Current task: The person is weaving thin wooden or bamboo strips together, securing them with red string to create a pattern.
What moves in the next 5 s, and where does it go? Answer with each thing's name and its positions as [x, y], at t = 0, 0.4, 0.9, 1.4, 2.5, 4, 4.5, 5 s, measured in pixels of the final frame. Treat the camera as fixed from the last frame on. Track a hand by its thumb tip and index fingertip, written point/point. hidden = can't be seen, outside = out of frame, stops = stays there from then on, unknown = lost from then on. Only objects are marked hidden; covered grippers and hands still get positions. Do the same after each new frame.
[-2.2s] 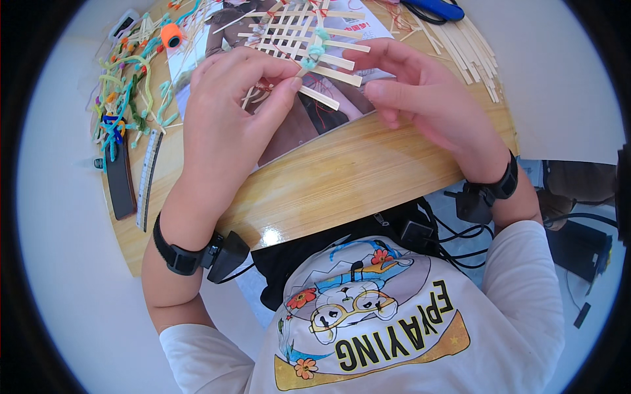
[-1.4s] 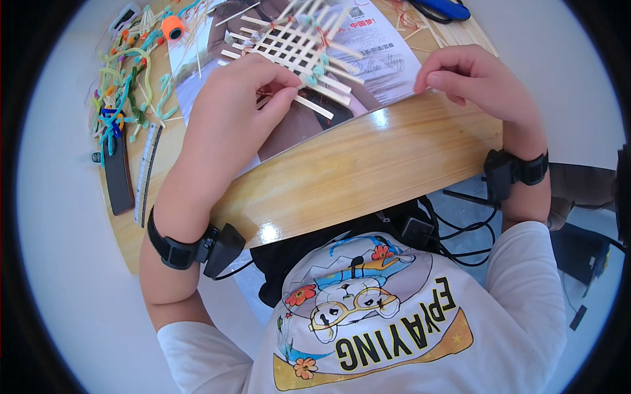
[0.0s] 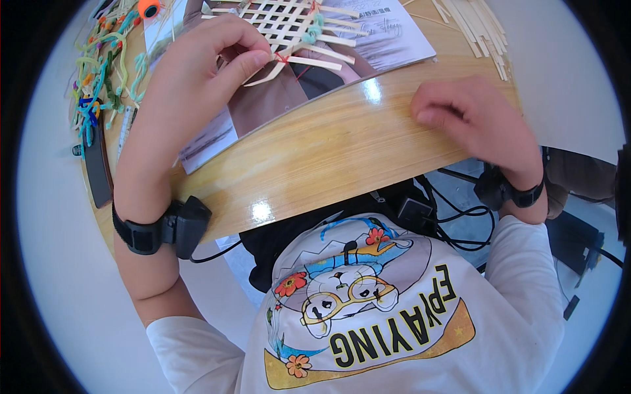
woven bamboo strip lattice: [274, 18] [284, 27] [283, 27] [284, 17] [283, 20] [286, 33] stops
red string: [345, 84] [357, 105] [366, 85] [341, 114] [317, 133] [288, 145] [287, 148] [281, 148]
left hand: [258, 60]/[251, 54] [267, 72]/[274, 61] [262, 77]/[261, 68] [284, 69]/[289, 55] [284, 71]/[287, 60] [274, 81]/[279, 73] [275, 86]/[272, 79] [278, 83]/[276, 77]
right hand: [424, 110]/[423, 104] [400, 152]/[393, 147] [436, 97]/[437, 91] [391, 176]/[395, 172] [365, 204]/[363, 198] [321, 217]/[315, 204] [320, 218]/[316, 204] [324, 241]/[311, 235]

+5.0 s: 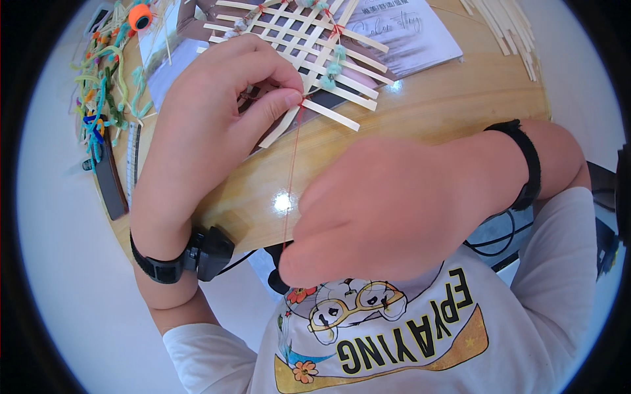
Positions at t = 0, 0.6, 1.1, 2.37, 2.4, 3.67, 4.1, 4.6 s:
woven bamboo strip lattice: [293, 38] [294, 45] [294, 45] [274, 30] [275, 31] [271, 30] [268, 35] [275, 35]
red string: [292, 172] [298, 169] [302, 164] [293, 164] [293, 165] [305, 63] [312, 70] [319, 73]
left hand: [285, 96]/[282, 89] [272, 87]/[271, 68] [281, 85]/[278, 69] [279, 91]/[275, 83] [278, 91]/[274, 83] [271, 86]/[269, 80] [264, 88]/[263, 82] [278, 90]/[277, 74]
right hand: [338, 269]/[325, 265] [333, 240]/[325, 231] [334, 235]/[328, 225] [342, 258]/[319, 250] [342, 254]/[319, 247] outside outside outside

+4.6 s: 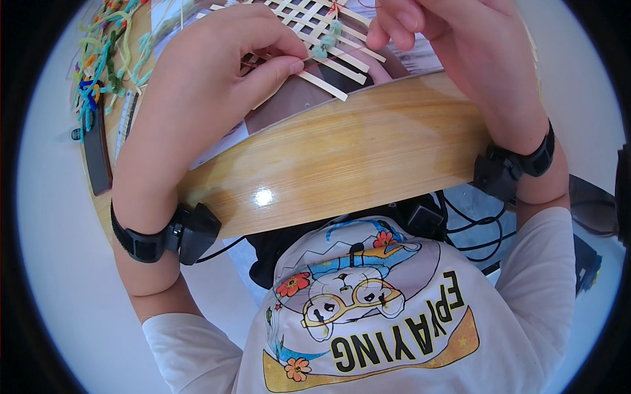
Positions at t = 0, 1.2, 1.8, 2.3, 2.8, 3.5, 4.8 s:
woven bamboo strip lattice: [294, 14] [296, 34] [298, 41] [297, 36] [289, 33] [267, 15] [288, 2]
red string: [340, 52] [309, 82] [313, 82] [316, 80] [331, 58] outside [346, 3]
left hand: [288, 68]/[288, 53] [274, 88]/[279, 77] [274, 94]/[277, 81] [280, 94]/[279, 83] [277, 92]/[275, 84] [274, 75]/[270, 67] [314, 29]/outside
right hand: outside [362, 101]/[349, 87] [359, 94]/[350, 79] [350, 83]/[346, 73] [384, 35]/[391, 32] outside outside

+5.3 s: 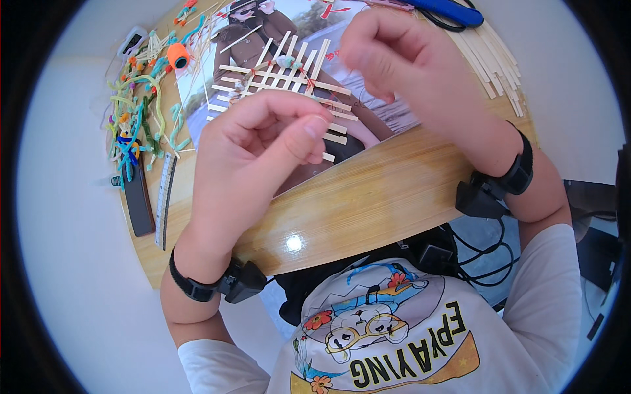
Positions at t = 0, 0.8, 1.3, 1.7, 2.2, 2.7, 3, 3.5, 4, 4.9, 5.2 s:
woven bamboo strip lattice: [276, 85] [276, 85] [276, 85] [276, 85] [283, 101] [280, 104] [283, 98] [280, 84] [269, 73] [258, 72] [278, 94]
red string: [336, 94] [335, 61] [331, 96] [296, 131] [329, 114] [333, 103] [336, 97] [333, 73] [316, 66] [326, 93] [334, 114]
left hand: [314, 122]/[319, 113] [305, 95]/[314, 84] [239, 84]/[252, 54] [247, 103]/[251, 75] [280, 141]/[273, 130] [279, 142]/[275, 134] [279, 141]/[275, 133] [275, 130]/[266, 125] [269, 121]/[263, 117] [266, 114]/[258, 109] [282, 139]/[277, 132]
right hand: [341, 55]/[346, 72] [324, 74]/[302, 90] [326, 121]/[306, 124] [326, 90]/[314, 93] [370, 25]/[359, 40] [363, 49]/[367, 53] [366, 54]/[369, 54] [367, 25]/[365, 32] outside [373, 78]/[376, 66] [382, 93]/[390, 90]

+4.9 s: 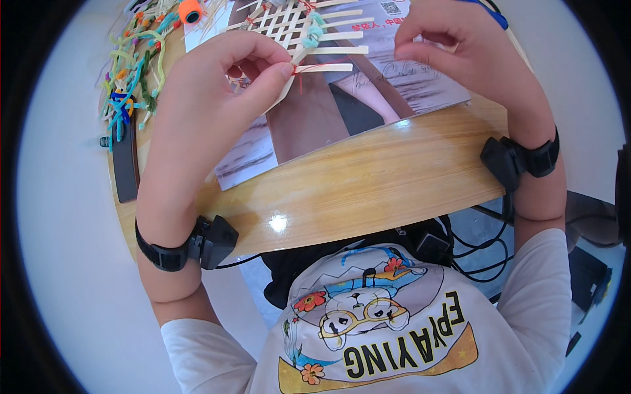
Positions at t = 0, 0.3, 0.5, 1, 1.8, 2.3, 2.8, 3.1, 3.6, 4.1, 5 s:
woven bamboo strip lattice: [280, 30] [294, 58] [297, 61] [276, 13] [323, 44] [333, 66] [336, 61] [339, 59] [341, 58] [337, 59] [350, 73]
red string: [347, 62] [350, 87] [352, 92] [333, 42] [345, 94] [354, 80] [357, 80] [367, 73] [369, 73] [366, 71] [349, 71]
left hand: [282, 73]/[273, 68] [293, 104]/[288, 96] [293, 109]/[288, 100] [255, 37]/[273, 39] [322, 101]/[320, 91] [330, 115]/[331, 110] [344, 105]/[338, 96] [344, 102]/[340, 94] [342, 101]/[338, 94] [332, 98]/[333, 82] [335, 80]/[329, 73]
right hand: [399, 55]/[402, 44] [403, 73]/[411, 71] [403, 77]/[416, 76] [392, 68]/[404, 72] [358, 100]/[361, 84] [363, 33]/[376, 39] [349, 36]/[358, 35] outside outside [395, 22]/[360, 0] [364, 62]/[345, 53]

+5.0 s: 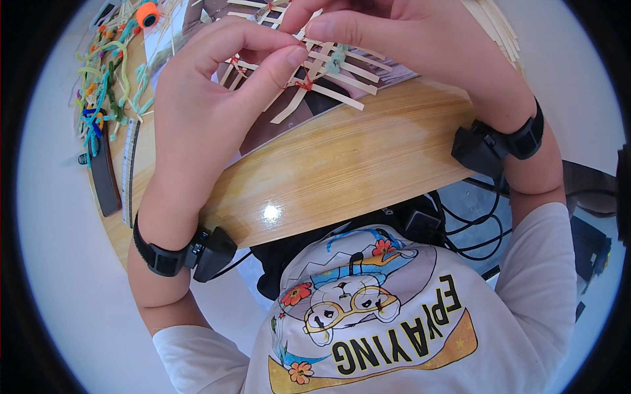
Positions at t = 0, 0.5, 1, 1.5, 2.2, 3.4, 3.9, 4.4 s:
woven bamboo strip lattice: [304, 49] [287, 36] [276, 30] [280, 30] [268, 19] outside [237, 6] [255, 27]
red string: [304, 47] [307, 56] [318, 71] [321, 75] [296, 30] [310, 12] [295, 101] [289, 133]
left hand: [291, 59]/[285, 54] [280, 81]/[273, 64] [282, 92]/[285, 80] [284, 92]/[290, 80] [267, 77]/[270, 66] [246, 50]/[239, 46] [252, 51]/[243, 48] [265, 68]/[256, 64]
right hand: [317, 34]/[296, 29] [328, 30]/[322, 23] [335, 48]/[330, 40] [347, 57]/[340, 45] [321, 0]/outside [316, 97]/[320, 100] [347, 179]/[346, 170] [357, 249]/[358, 255]

